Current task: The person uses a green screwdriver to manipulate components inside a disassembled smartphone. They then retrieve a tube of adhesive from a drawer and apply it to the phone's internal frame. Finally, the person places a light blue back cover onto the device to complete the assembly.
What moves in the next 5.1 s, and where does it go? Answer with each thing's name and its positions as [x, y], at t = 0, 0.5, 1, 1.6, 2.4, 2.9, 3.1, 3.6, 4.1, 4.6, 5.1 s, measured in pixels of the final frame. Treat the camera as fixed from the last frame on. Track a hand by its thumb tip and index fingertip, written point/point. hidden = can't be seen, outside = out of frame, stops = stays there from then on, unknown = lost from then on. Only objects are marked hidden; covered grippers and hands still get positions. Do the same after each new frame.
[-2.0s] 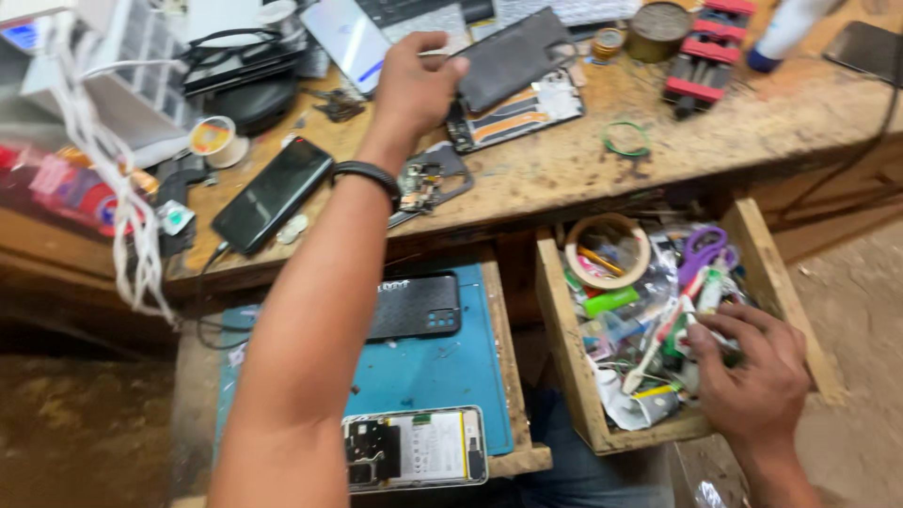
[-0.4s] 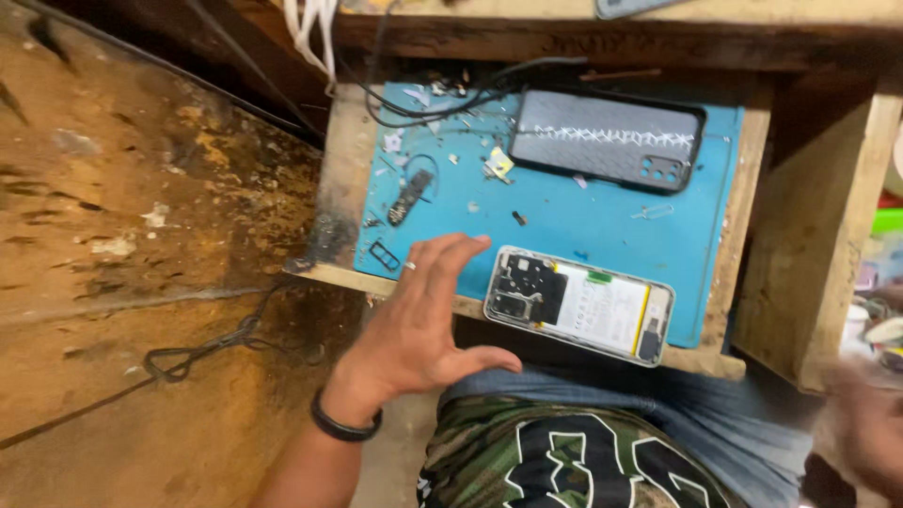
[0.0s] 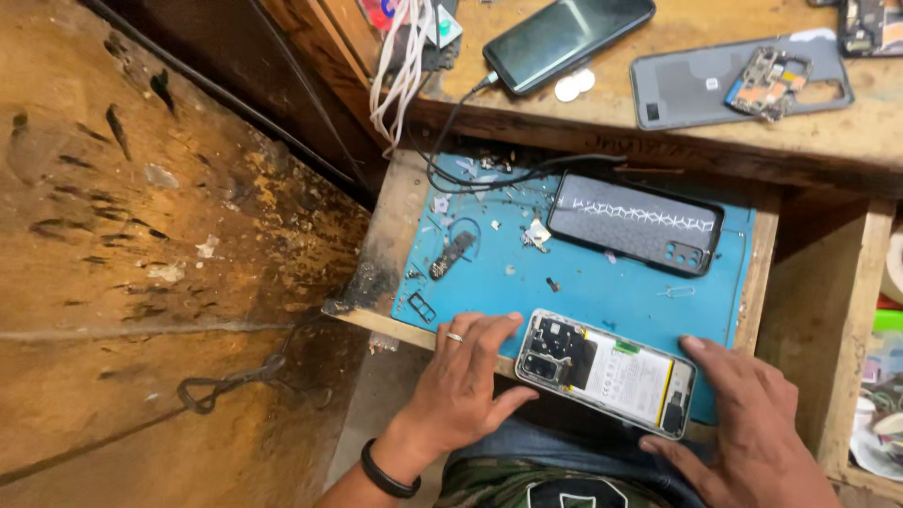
light blue phone back cover: [727, 82] [727, 82] [727, 82] [723, 101] [626, 56] [660, 143] [680, 190] [670, 246] [635, 243] [649, 277] [642, 321]
small phone circuit board: [766, 83] [766, 83] [766, 83] [781, 97] outside hidden hidden hidden hidden hidden hidden
left hand: [534, 398]/[515, 317] [541, 379]/[524, 316] [632, 257]/[619, 166] [709, 145]/[760, 27] [621, 139]/[627, 53] [581, 164]/[633, 172] [615, 213]/[616, 199] [665, 318]/[641, 191] [664, 297]/[652, 280] [561, 309]/[531, 260] [562, 308]/[547, 269]
right hand: [656, 444]/[695, 344] [667, 433]/[707, 331] [804, 249]/[872, 185] [793, 138]/outside outside [889, 102]/outside [777, 174]/[788, 127] [820, 227]/[791, 208] [651, 339]/[703, 274] [707, 334]/[699, 280] [704, 377]/[682, 315]

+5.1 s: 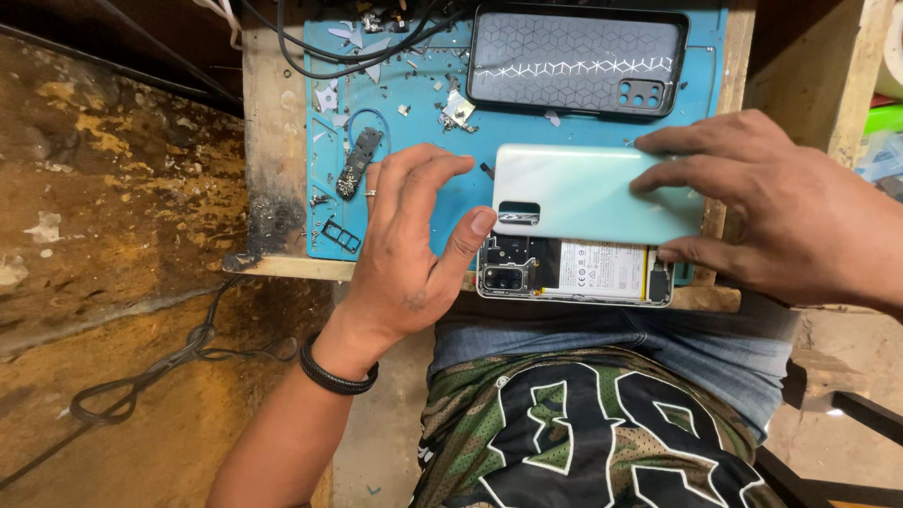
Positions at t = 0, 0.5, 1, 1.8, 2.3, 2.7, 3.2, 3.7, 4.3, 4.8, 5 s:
light blue phone back cover: [598, 193] [586, 232] [577, 250] [581, 249] [587, 251] [595, 244] [613, 237] [596, 227] [603, 265] [641, 297] [647, 312]
smartphone body with exposed battery: [574, 268] [574, 268] [576, 258] [580, 253] [584, 254] [590, 249] [605, 244] [587, 226] [596, 253] [631, 292] [638, 308]
left hand: [488, 216]/[463, 163] [498, 225]/[487, 178] [504, 273]/[506, 213] [506, 293]/[521, 238] [514, 292]/[534, 257] [547, 287]/[564, 237] [540, 248]/[577, 225] [583, 280]/[561, 198] [561, 253]/[577, 218] [664, 315]/[664, 254] [669, 298]/[661, 253]
right hand: [669, 257]/[644, 186] [655, 293]/[627, 228] [648, 308]/[619, 245] [651, 303]/[640, 261] [647, 293]/[646, 254] [656, 296]/[651, 241] [683, 268]/[661, 229] [673, 288]/[660, 266] [694, 336]/[706, 297] [721, 264]/[734, 210] [732, 238]/[696, 215]

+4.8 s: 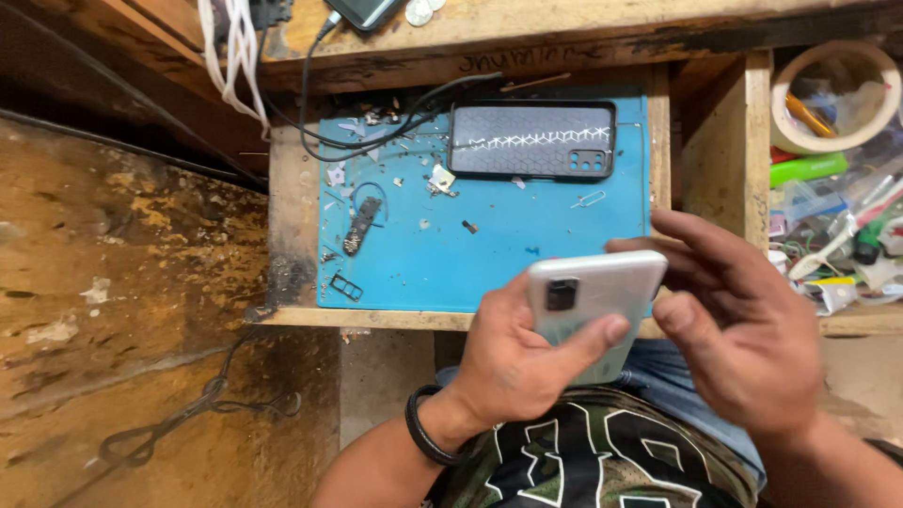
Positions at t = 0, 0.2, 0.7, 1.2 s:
light blue phone back cover: [593, 313] [601, 327] [565, 319] hidden
smartphone body with exposed battery: [593, 313] [601, 327] [565, 313] [578, 290]
left hand: [610, 327]/[609, 277] [609, 311]/[607, 276] [543, 314]/[531, 268] [521, 320]/[545, 298]
right hand: [652, 281]/[660, 238] [662, 260]/[636, 245] [649, 346]/[642, 298] [635, 339]/[624, 308]

